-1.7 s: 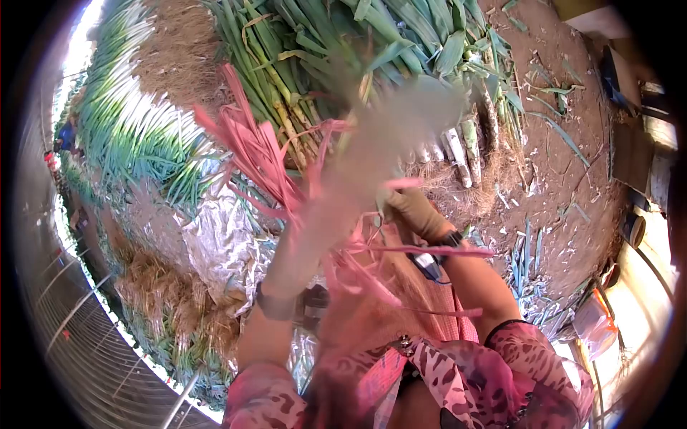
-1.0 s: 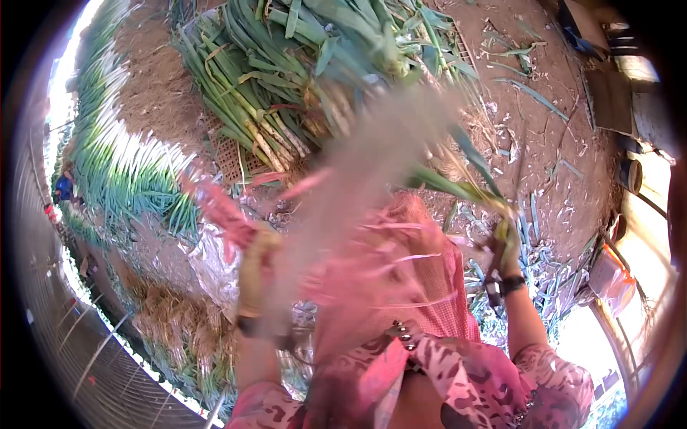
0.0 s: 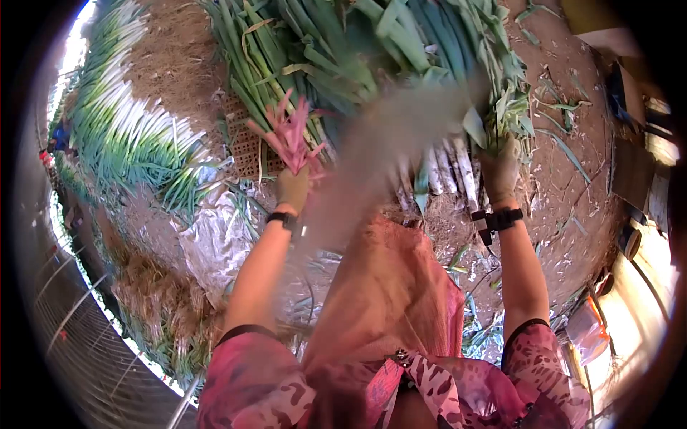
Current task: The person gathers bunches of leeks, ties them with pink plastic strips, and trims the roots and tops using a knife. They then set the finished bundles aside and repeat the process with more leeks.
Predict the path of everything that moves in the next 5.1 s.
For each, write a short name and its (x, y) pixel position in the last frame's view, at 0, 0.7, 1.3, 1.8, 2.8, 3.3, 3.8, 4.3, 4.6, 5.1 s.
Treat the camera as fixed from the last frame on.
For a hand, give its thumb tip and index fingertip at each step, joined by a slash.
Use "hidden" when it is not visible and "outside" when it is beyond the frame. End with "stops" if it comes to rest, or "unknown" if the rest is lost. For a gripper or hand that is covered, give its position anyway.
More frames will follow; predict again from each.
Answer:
bunch of pink plastic strips: (292, 145) (270, 254) (263, 319) (294, 398) (409, 428) (403, 427) (393, 415) (364, 401) (366, 388) (376, 396)
long knife with wooden handle: hidden hidden hidden (343, 313) (368, 402) (356, 403) (349, 401) (355, 382) (356, 377) (364, 394)
left hand: (309, 164)/(306, 171) (338, 190)/(333, 194) (276, 323)/(280, 321) (308, 392)/(314, 385) outside/(414, 428) (401, 425)/(405, 423) (394, 415)/(397, 413) (364, 400)/(368, 398) (371, 388)/(371, 387) (378, 395)/(380, 393)
right hand: (483, 148)/(508, 132) (449, 85)/(467, 76) (459, 180)/(479, 155) (398, 341)/(402, 336) (379, 406)/(381, 404) (365, 407)/(370, 405) (358, 404)/(361, 401) (359, 385)/(360, 379) (360, 380)/(360, 376) (362, 387)/(363, 385)

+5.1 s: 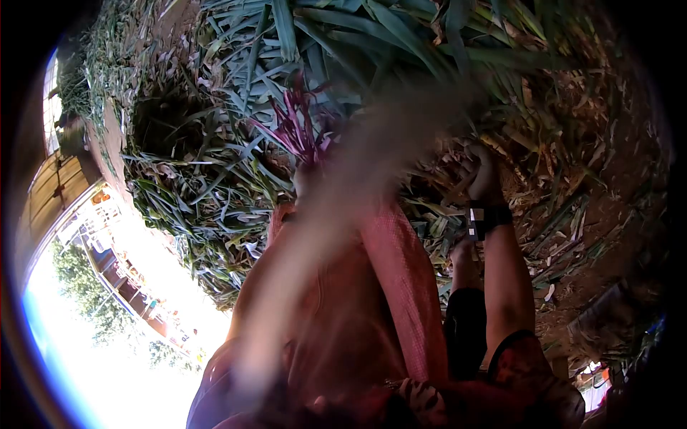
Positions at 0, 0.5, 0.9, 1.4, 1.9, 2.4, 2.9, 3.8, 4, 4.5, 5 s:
bunch of pink plastic strips: (303, 139) (303, 131) (405, 261) (500, 396) hidden hidden hidden hidden hidden hidden hidden
long knife with wooden handle: (507, 200) (500, 311) (513, 387) (569, 379) (593, 380) (628, 371) hidden hidden hidden hidden hidden
bundle of leafy leeks: (381, 123) (446, 210) (487, 272) (499, 324) (568, 347) (629, 324) (654, 312) hidden (654, 306) (650, 296) (653, 292)
left hand: (327, 156)/(326, 157) (341, 140)/(347, 143) (486, 236)/(481, 226) (533, 366)/(533, 360) unknown
right hand: (472, 146)/(463, 142) (497, 295)/(495, 304) (516, 379)/(511, 379) (528, 399)/(521, 401) (567, 409)/(560, 408) (618, 392)/(614, 391) unknown

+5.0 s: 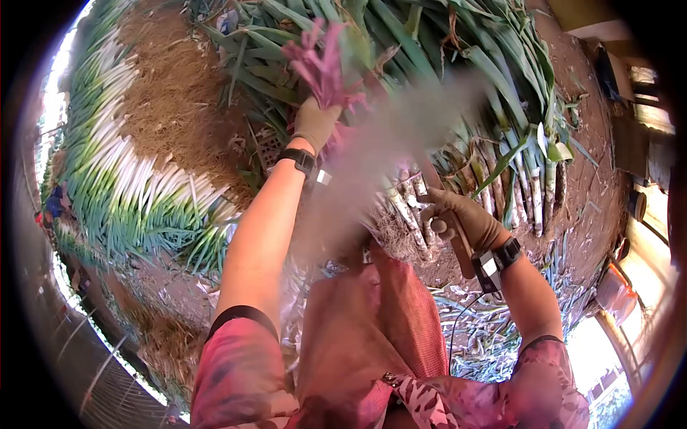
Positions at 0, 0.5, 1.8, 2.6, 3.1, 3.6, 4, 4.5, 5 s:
bunch of pink plastic strips: (325, 80) (328, 86) (323, 106) (200, 196) (342, 176) (352, 179) (318, 190) (155, 260) (179, 369)
long knife with wooden handle: (435, 188) (442, 190) (363, 157) (418, 263) (420, 295) (426, 252) (436, 300) (446, 335) (449, 381)
left hand: (337, 103)/(332, 101) (331, 100)/(335, 100) (328, 137)/(329, 136) (217, 201)/(218, 207) (376, 204)/(367, 199) (392, 205)/(374, 199) (321, 216)/(321, 206) (129, 266)/(151, 217) (183, 385)/(160, 336)
right hand: (435, 196)/(426, 208) (460, 234)/(457, 236) (373, 149)/(355, 164) (424, 316)/(413, 323) (430, 311)/(434, 298) (432, 291)/(427, 280) (440, 364)/(435, 355) (425, 387)/(423, 375) (423, 407)/(419, 401)

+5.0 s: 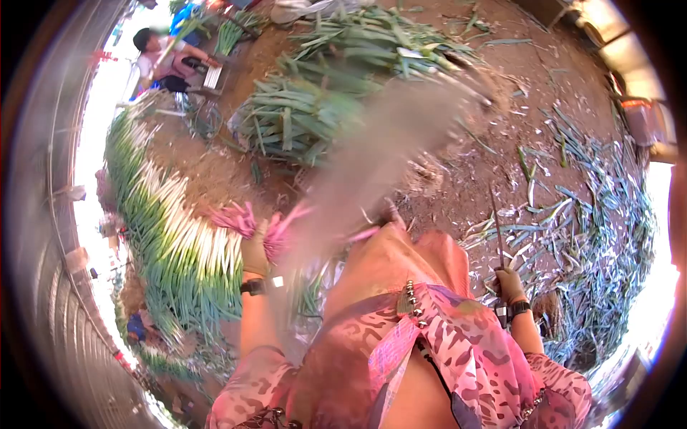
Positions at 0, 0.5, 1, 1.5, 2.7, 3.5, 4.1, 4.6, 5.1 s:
bunch of pink plastic strips: (260, 227) (454, 228) (570, 206) (623, 264) (653, 298) (607, 351) (593, 334) (591, 334) (588, 353)
long knife with wooden handle: (498, 231) (517, 366) (492, 368) (468, 369) (570, 352) (561, 368) hidden hidden (574, 369)
bundle of leeks with muddy roots: hidden hidden hidden hidden (548, 322) (548, 322) (555, 316) (560, 316) (566, 329)
left hand: (260, 220)/(250, 214) (464, 241)/(454, 235) (566, 221)/(565, 206) (614, 274)/(611, 267) (648, 303)/(647, 298) (606, 348)/(607, 344) (596, 329)/(596, 329) (594, 331)/(595, 327) (591, 350)/(593, 345)
right hand: (498, 272)/(493, 271) (494, 377)/(491, 376) (508, 369)/(504, 367) (460, 372)/(453, 370) (572, 349)/(571, 350) (568, 361)/(570, 359) (554, 334)/(554, 332) (560, 339)/(560, 337) (579, 365)/(582, 364)

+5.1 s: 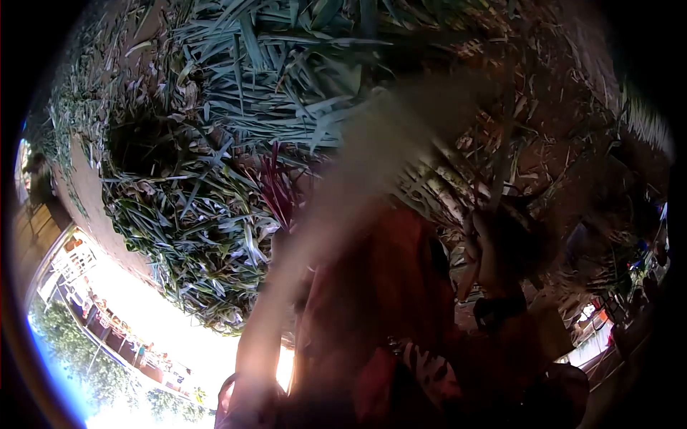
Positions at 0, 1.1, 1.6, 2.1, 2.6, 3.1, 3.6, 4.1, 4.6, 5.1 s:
bunch of pink plastic strips: (279, 198) hidden hidden hidden (652, 237) (639, 253) (630, 252) (630, 249) (647, 235) (659, 245)
long knife with wooden handle: (497, 188) (616, 377) (645, 334) (644, 337) (628, 292) (626, 273) (620, 267) (617, 278) (622, 270) (631, 275)
bundle of leeks with muddy roots: (397, 161) (555, 293) (613, 253) (638, 260) (624, 247) stops
left hand: (300, 218)/(304, 229) (552, 309)/(545, 306) (645, 282)/(641, 280) (662, 285)/(660, 283) (648, 243)/(647, 238) (637, 258)/(636, 252) (628, 254)/(628, 251) (629, 251)/(629, 246) (646, 239)/(644, 234) (662, 245)/(658, 244)
right hand: (481, 216)/(476, 228) (600, 391)/(599, 394) (638, 346)/(637, 347) (646, 330)/(645, 329) (631, 289)/(628, 287) (629, 281)/(625, 278) (622, 270)/(620, 267) (623, 284)/(622, 279) (625, 279)/(623, 274) (635, 277)/(634, 274)

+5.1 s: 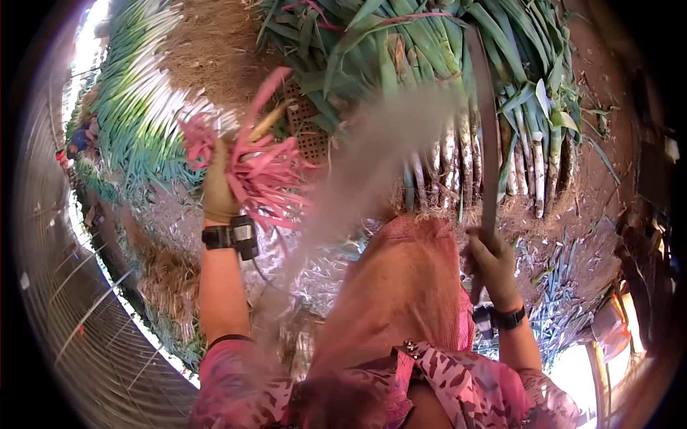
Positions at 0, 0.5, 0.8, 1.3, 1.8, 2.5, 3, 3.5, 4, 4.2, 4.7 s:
bunch of pink plastic strips: (252, 166) (328, 128) (321, 128) (330, 118) (385, 4) (292, 74) (130, 254) hidden hidden hidden (461, 428)
long knife with wooden handle: (489, 150) (422, 110) (459, 104) (451, 96) (470, 129) (491, 171) (435, 184) (383, 325) (366, 378) (384, 395) (392, 405)
left hand: (214, 141)/(245, 128) (342, 133)/(368, 138) (332, 134)/(355, 134) (335, 128)/(350, 139) (396, 17)/(382, 16) (278, 48)/(285, 49) (102, 248)/(112, 237) (379, 402)/(385, 401) (457, 412)/(463, 411) (472, 416)/(475, 414) (465, 427)/(467, 425)
right hand: (474, 238)/(469, 231) (397, 136)/(387, 133) (425, 130)/(417, 133) (428, 132)/(416, 129) (477, 163)/(458, 164) (479, 239)/(474, 232) (437, 282)/(432, 270) (432, 350)/(436, 345) (395, 383)/(399, 382) (405, 397)/(407, 396) (408, 406)/(409, 404)

